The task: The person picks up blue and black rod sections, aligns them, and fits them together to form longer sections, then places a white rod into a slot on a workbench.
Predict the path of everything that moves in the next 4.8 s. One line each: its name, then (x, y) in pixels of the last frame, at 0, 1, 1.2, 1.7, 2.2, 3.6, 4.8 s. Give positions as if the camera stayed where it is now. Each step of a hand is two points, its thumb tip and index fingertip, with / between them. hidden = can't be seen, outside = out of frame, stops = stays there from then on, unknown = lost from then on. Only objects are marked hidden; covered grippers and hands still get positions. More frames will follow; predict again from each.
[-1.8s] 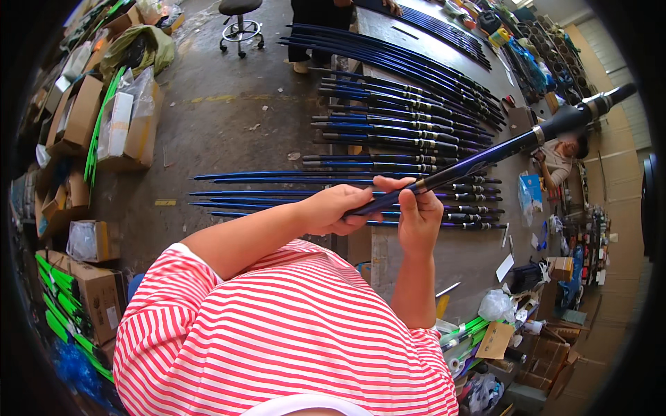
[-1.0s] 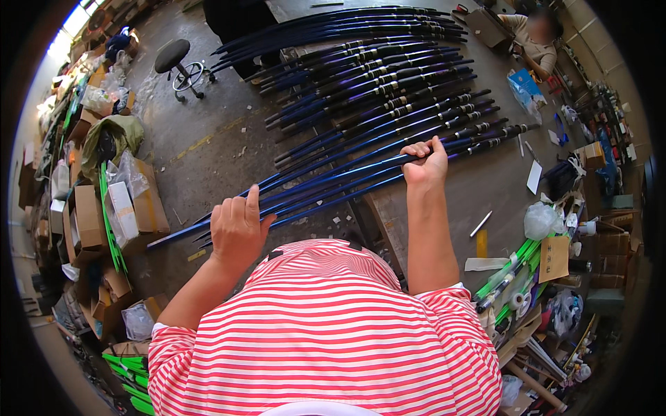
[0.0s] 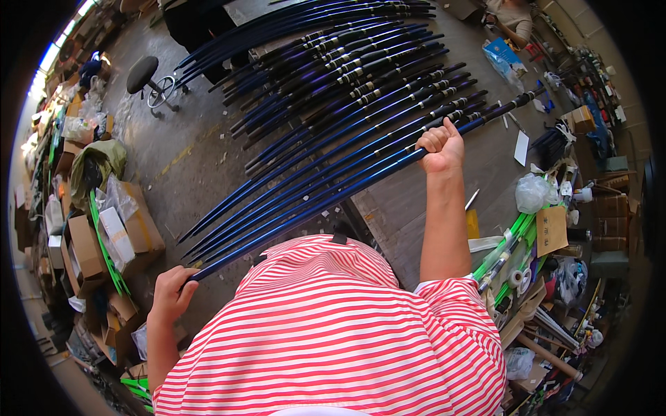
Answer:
blue and black telescopic fishing rod: (375, 173) (388, 135) (351, 143) (315, 180) (278, 210) (287, 212) (290, 221)
left hand: (198, 281)/(195, 275) (246, 243)/(246, 264) (258, 211)/(270, 238) (222, 243)/(233, 268) (176, 275)/(182, 292) (152, 284)/(156, 299) (155, 291)/(160, 304)
right hand: (446, 118)/(449, 141) (371, 123)/(371, 167) (298, 201)/(276, 178) (334, 172)/(321, 152) (405, 139)/(388, 124) (429, 142)/(416, 134) (432, 149)/(430, 135)

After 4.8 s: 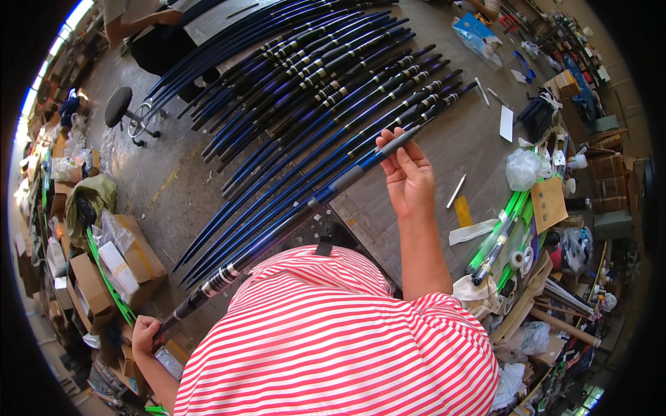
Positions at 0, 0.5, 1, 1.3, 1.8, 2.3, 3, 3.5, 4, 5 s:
blue and black telescopic fishing rod: (265, 241) (264, 242) (263, 246) (268, 247) (303, 201) (387, 102) (385, 126) (359, 155) (355, 205) (366, 183)
left hand: (156, 322)/(164, 333) (159, 322)/(164, 335) (159, 322)/(165, 336) (161, 325)/(168, 333) (190, 306)/(208, 305) (259, 226)/(283, 224) (233, 239)/(256, 253) (218, 266)/(205, 247) (249, 306)/(263, 321) (171, 286)/(162, 284)
right hand: (401, 146)/(398, 130) (387, 155)/(395, 131) (402, 148)/(399, 131) (405, 147)/(403, 133) (437, 115)/(415, 97) (271, 206)/(276, 187) (311, 164)/(317, 143) (383, 123)/(383, 121) (407, 120)/(406, 147) (385, 157)/(384, 168)

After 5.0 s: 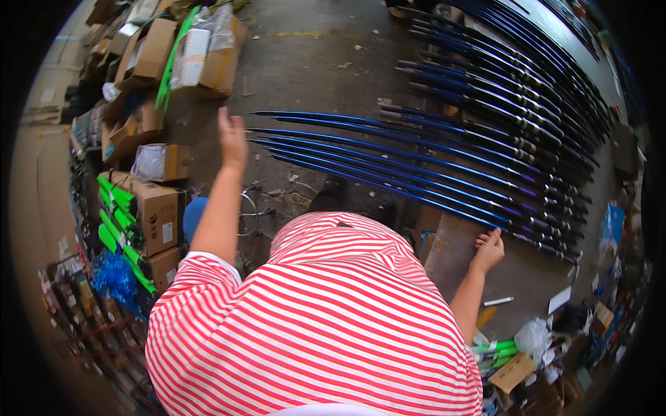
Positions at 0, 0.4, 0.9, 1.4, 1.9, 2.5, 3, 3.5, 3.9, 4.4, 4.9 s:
blue and black telescopic fishing rod: hidden hidden hidden hidden hidden (505, 162) (505, 162) (505, 162) (507, 155) (501, 143) (528, 172)
left hand: (239, 124)/(232, 113) (279, 124)/(294, 108) (317, 129)/(327, 114) (358, 156)/(360, 150) (365, 171)/(367, 165) (365, 165)/(366, 157) (376, 147)/(377, 142) (376, 137)/(378, 130) (368, 125)/(367, 117) (386, 122)/(385, 110) (394, 147)/(377, 166)
right hand: (499, 227)/(488, 231) (495, 231)/(487, 232) (494, 230)/(485, 231) (501, 222)/(501, 226) (502, 206)/(500, 206) (533, 211)/(531, 209) (518, 186)/(516, 185) (520, 176)/(518, 176) (529, 168)/(527, 169) (513, 153)/(517, 161) (519, 162)/(521, 162)

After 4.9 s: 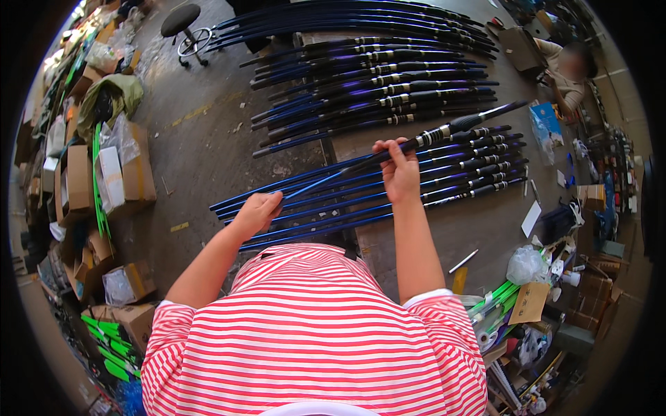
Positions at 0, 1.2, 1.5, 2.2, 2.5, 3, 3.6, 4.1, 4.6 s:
blue and black telescopic fishing rod: (401, 149) (233, 201) (217, 122) (428, 191) (416, 190) (359, 181) (366, 206) (360, 145) (360, 151)
blue and black telescopic fishing rod: (375, 122) (375, 122) (375, 122) (375, 122) (375, 122) (375, 122) (375, 122) (375, 122) (391, 129)
left hand: (279, 195)/(274, 218) (177, 179)/(190, 171) (158, 175)/(179, 121) (291, 231)/(314, 235) (235, 230)/(231, 247) (244, 236)/(239, 210) (275, 244)/(260, 254) (303, 167)/(292, 164) (292, 168)/(277, 170)
right hand: (393, 143)/(396, 142) (364, 202)/(350, 214) (312, 254)/(312, 261) (295, 243)/(313, 218) (426, 176)/(438, 162) (423, 167)/(421, 166) (445, 161)/(431, 174) (388, 224)/(389, 229) (394, 213)/(393, 216)

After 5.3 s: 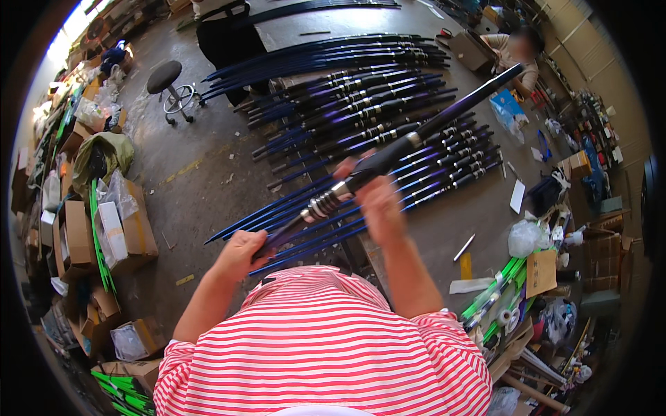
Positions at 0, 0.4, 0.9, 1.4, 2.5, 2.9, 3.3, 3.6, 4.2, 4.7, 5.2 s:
blue and black telescopic fishing rod: (380, 163) (304, 188) (264, 208) (259, 127) (414, 174) (362, 195) (361, 227) (376, 228) (394, 220) stops
blue and black telescopic fishing rod: hidden (360, 145) (360, 145) (360, 145) (360, 145) (360, 145) (360, 145) (360, 145) (360, 147) (391, 158) (404, 189)
left hand: (263, 231)/(271, 255) (155, 209)/(178, 194) (170, 208)/(182, 201) (222, 169)/(241, 158) (268, 241)/(272, 252) (220, 252)/(216, 226) (273, 278)/(259, 267) (295, 275)/(283, 274) (282, 191)/(279, 182) (300, 226)/(291, 242) (273, 239)/(287, 256)
right hand: (385, 194)/(362, 154) (386, 178)/(377, 173) (394, 196)/(383, 198) (354, 225)/(338, 247) (389, 183)/(391, 171) (407, 171)/(406, 170) (417, 174)/(411, 188) (421, 193)/(418, 201) (425, 208)/(435, 204) (421, 180)/(415, 175) (356, 241)/(346, 172)

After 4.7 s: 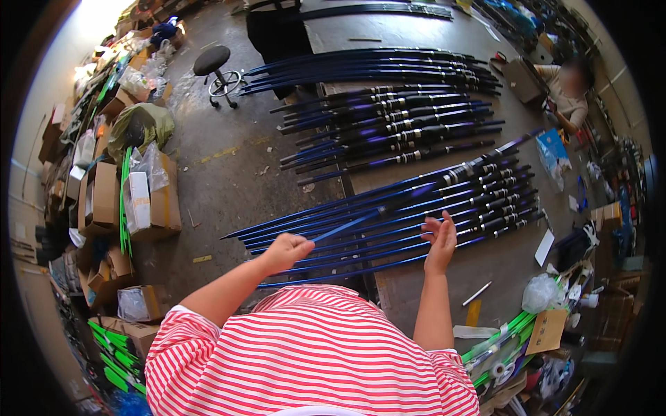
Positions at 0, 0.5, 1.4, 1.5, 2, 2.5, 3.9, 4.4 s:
blue and black telescopic fishing rod: (421, 190) (429, 228) (281, 226) (273, 225) (328, 150) (496, 220) (373, 183) (371, 182)
left hand: (314, 245)/(302, 258) (281, 257)/(292, 274) (197, 210)/(211, 206) (195, 206)/(211, 204) (269, 212)/(298, 228) (307, 258)/(300, 278) (310, 217)/(295, 219) (317, 187)/(319, 178)
right hand: (447, 221)/(443, 213) (352, 288)/(362, 210) (464, 244)/(450, 224) (394, 249)/(383, 261) (329, 307)/(329, 300) (357, 270)/(349, 262) (395, 234)/(395, 234) (387, 265)/(388, 264)

